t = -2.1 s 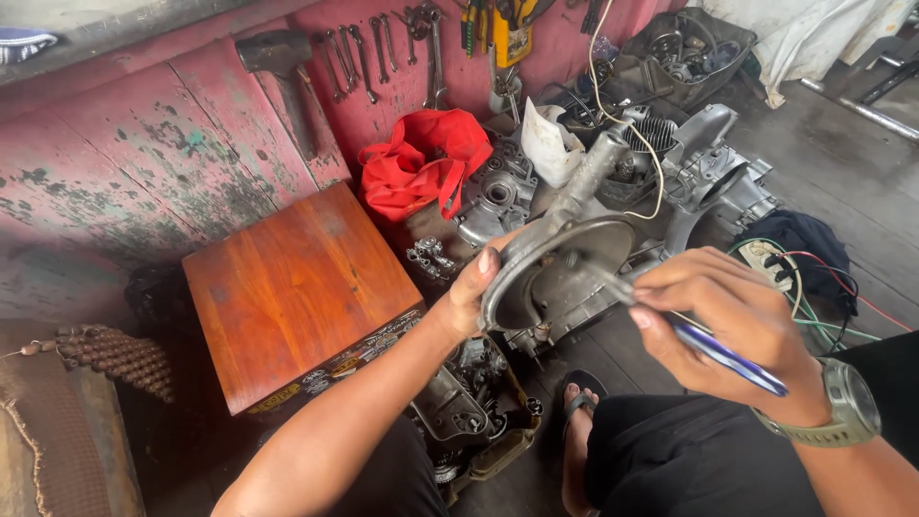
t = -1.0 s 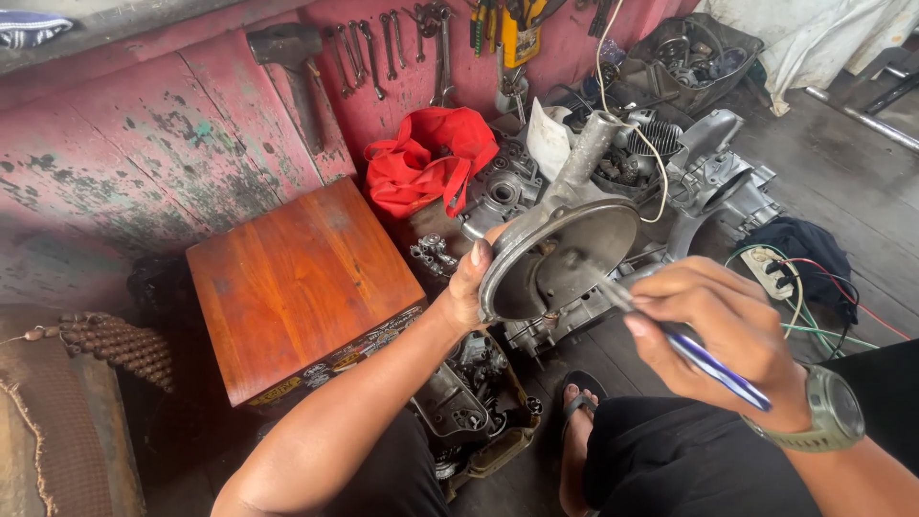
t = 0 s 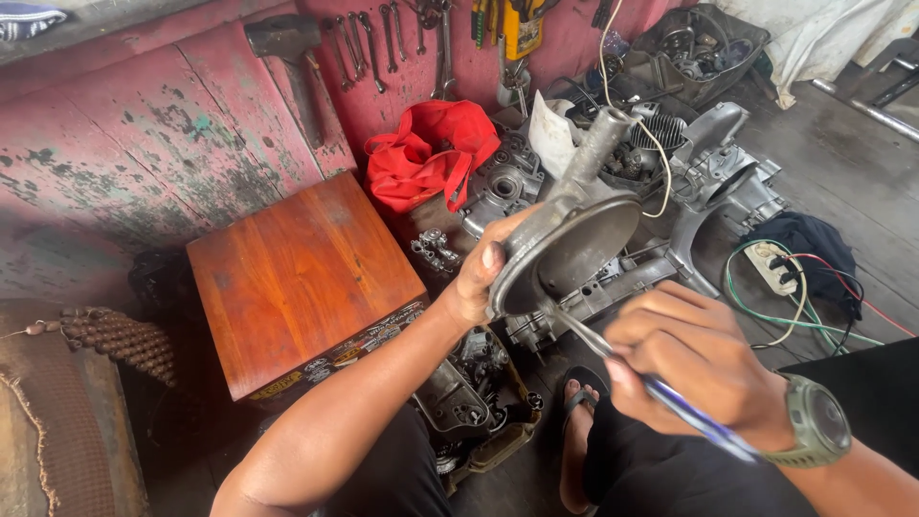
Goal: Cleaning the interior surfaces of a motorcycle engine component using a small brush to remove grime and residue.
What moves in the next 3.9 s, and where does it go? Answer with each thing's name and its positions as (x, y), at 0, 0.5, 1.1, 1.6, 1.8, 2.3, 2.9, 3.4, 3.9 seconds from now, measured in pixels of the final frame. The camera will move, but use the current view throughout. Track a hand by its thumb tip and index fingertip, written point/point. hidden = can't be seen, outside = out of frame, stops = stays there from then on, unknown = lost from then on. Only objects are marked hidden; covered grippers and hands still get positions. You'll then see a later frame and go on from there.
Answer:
round gray metal engine cover: (564, 250) (562, 248) (564, 243) (561, 236) (559, 233) (561, 231) (555, 230) (560, 236) (560, 237)
blue and clear toothbrush: (646, 379) (617, 366) (613, 361) (626, 367) (643, 385) (620, 364) (691, 368) (692, 348) (709, 336)
left hand: (491, 251)/(574, 213) (493, 248)/(571, 224) (495, 248)/(570, 202) (497, 239)/(567, 200) (495, 236)/(567, 200) (497, 238)/(563, 200) (479, 232)/(504, 231) (472, 217)/(533, 200) (469, 204)/(535, 189)
right hand: (610, 351)/(639, 372) (583, 351)/(617, 358) (584, 348)/(620, 356) (596, 349)/(630, 357) (614, 355)/(661, 384) (590, 342)/(627, 363) (657, 333)/(698, 364) (662, 321)/(688, 325) (684, 318)/(712, 309)

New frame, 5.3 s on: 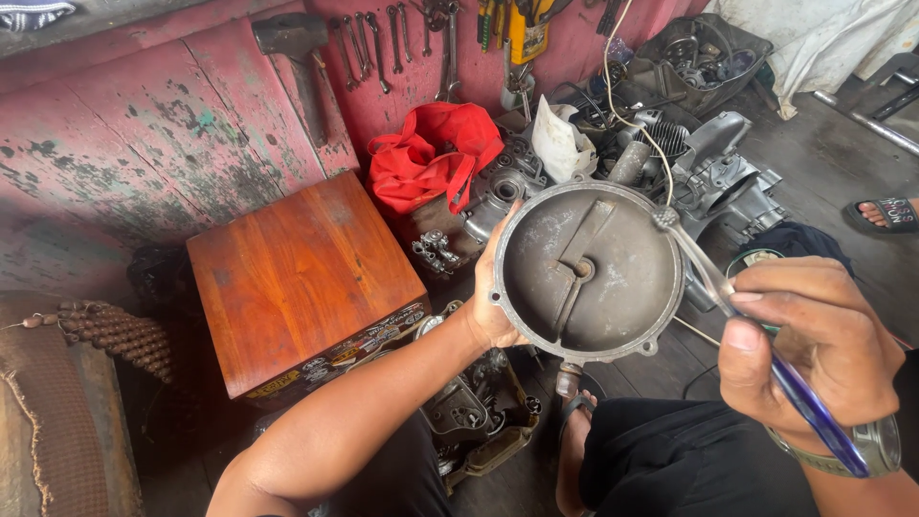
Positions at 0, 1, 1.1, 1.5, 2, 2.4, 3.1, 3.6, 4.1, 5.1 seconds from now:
round gray metal engine cover: (589, 270) (581, 274) (580, 275) (585, 289) (582, 291) (583, 291) (589, 290) (592, 295) (597, 301) (597, 307)
blue and clear toothbrush: (754, 335) (751, 299) (751, 294) (764, 304) (759, 331) (755, 338) (680, 356) (685, 324) (690, 331) (680, 341)
left hand: (515, 207)/(594, 216) (494, 209)/(598, 222) (496, 210)/(599, 226) (509, 216)/(600, 228) (509, 218)/(593, 230) (510, 218)/(592, 231) (520, 215)/(613, 240) (526, 217)/(617, 236) (534, 225)/(609, 246) (538, 229)/(608, 275)
right hand: (735, 324)/(764, 304) (720, 278)/(735, 266) (716, 282)/(735, 267) (718, 280)/(755, 274) (710, 308)/(740, 298) (705, 319)/(737, 300) (633, 350)/(639, 332) (646, 307)/(655, 298) (636, 309)/(651, 307) (632, 339)/(638, 323)

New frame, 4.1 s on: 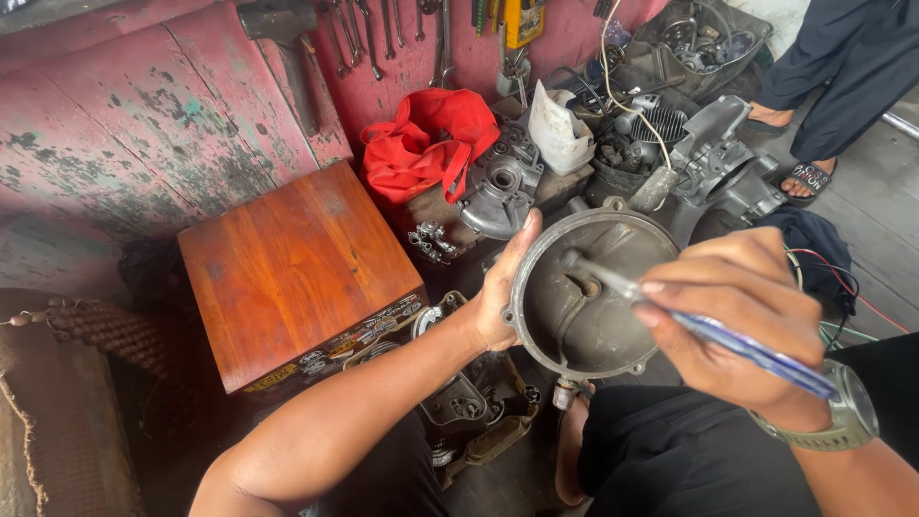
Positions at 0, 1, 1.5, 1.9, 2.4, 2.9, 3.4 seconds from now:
blue and clear toothbrush: (692, 322) (682, 333) (699, 317) (674, 333) (688, 321) (720, 324) (735, 329)
left hand: (531, 214)/(608, 235) (535, 218)/(607, 265) (537, 219)/(617, 246) (531, 221)/(600, 269) (523, 221)/(606, 251) (508, 205)/(597, 230) (516, 217)/(588, 235)
right hand: (636, 300)/(652, 298) (632, 331)/(638, 314) (649, 309)/(658, 298) (625, 330)/(632, 317) (639, 317)/(646, 303) (674, 307)/(683, 295) (684, 310)/(695, 291)

